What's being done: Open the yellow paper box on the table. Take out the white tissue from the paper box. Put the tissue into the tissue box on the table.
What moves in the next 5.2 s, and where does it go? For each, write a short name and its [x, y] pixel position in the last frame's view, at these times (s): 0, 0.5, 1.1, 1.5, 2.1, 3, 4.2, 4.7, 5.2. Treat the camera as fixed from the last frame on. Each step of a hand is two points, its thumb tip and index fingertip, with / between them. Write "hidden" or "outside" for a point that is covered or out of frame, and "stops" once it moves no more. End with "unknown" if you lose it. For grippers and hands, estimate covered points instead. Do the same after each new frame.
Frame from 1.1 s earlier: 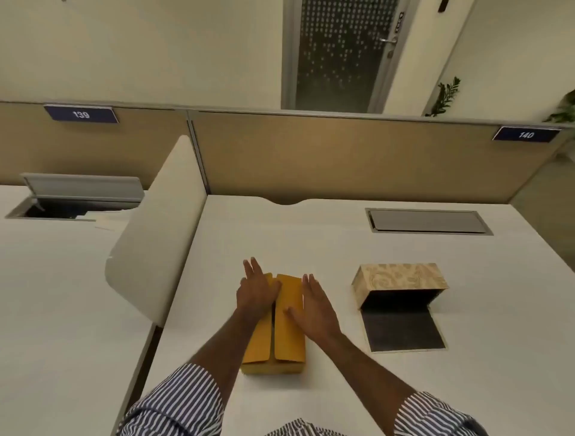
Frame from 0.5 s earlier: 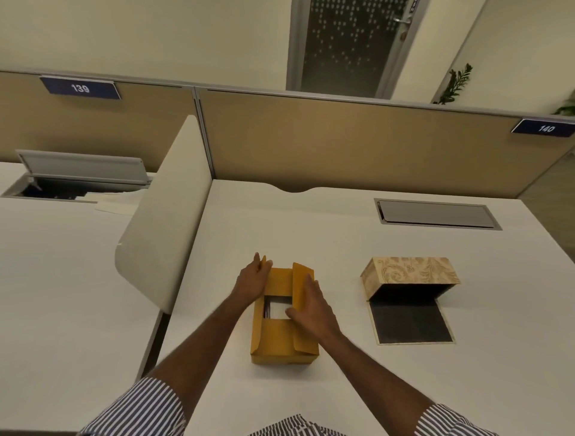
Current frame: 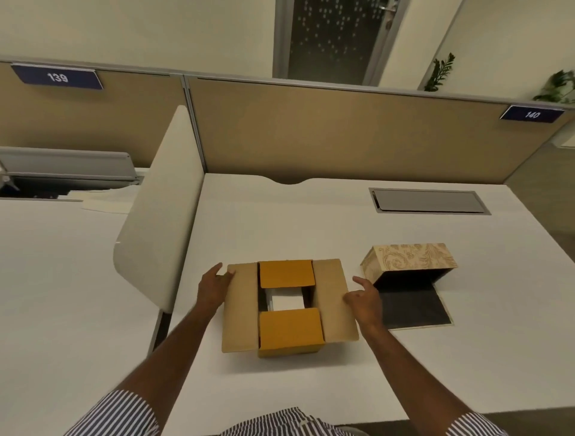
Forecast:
stack of white tissues: [287, 301] [287, 301] [287, 301] [287, 301] [287, 301] [295, 304] [368, 252] [425, 266] [430, 298]
left hand: [233, 269]/[221, 264] [244, 260]/[227, 239] [284, 272]/[289, 241] [269, 241]/[259, 224] [285, 263]/[274, 239] [303, 298]/[281, 303] [376, 289]/[348, 252] [421, 296]/[399, 254] [418, 317]/[418, 283]
right hand: [347, 294]/[354, 278] [350, 286]/[350, 271] [293, 324]/[291, 316] [293, 372]/[294, 371] [304, 321]/[301, 318] [296, 267]/[303, 240] [376, 289]/[360, 244] [436, 276]/[434, 217] [442, 310]/[447, 279]

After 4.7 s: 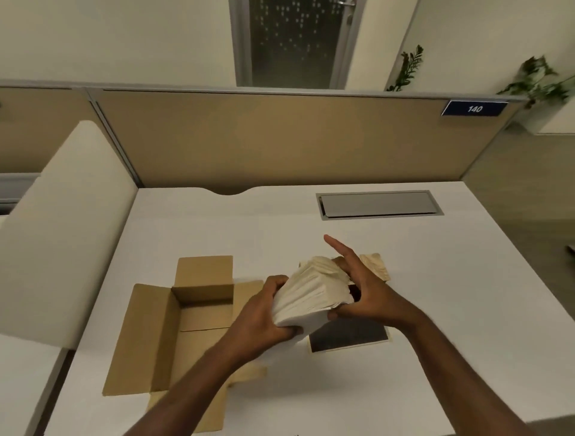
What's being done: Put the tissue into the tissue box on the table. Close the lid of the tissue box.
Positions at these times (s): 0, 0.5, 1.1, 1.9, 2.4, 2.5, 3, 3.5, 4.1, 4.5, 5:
stack of white tissues: [312, 295] [352, 318] [346, 318] [351, 314] [347, 305] [347, 305] [346, 307] [349, 310] stops
beige floral tissue box: [364, 274] [364, 274] [364, 274] [364, 274] [364, 274] [364, 274] [364, 274] [364, 274] [342, 279] [351, 301] [351, 318]
left hand: [310, 329]/[293, 280] [340, 339]/[343, 300] [316, 339]/[312, 302] [327, 334]/[304, 299] [317, 304]/[288, 297] [317, 303]/[289, 297] [316, 306]/[290, 299] [296, 290]/[292, 290] [302, 259]/[315, 276] [314, 301]/[316, 291] [320, 336]/[314, 319]
right hand: [320, 308]/[327, 237] [364, 332]/[372, 295] [365, 335]/[369, 298] [380, 324]/[380, 298] [373, 297]/[382, 289] [373, 294]/[382, 288] [370, 298]/[380, 291] [390, 283]/[385, 285] [373, 251]/[371, 264] [391, 290]/[382, 291] [392, 321]/[383, 307]

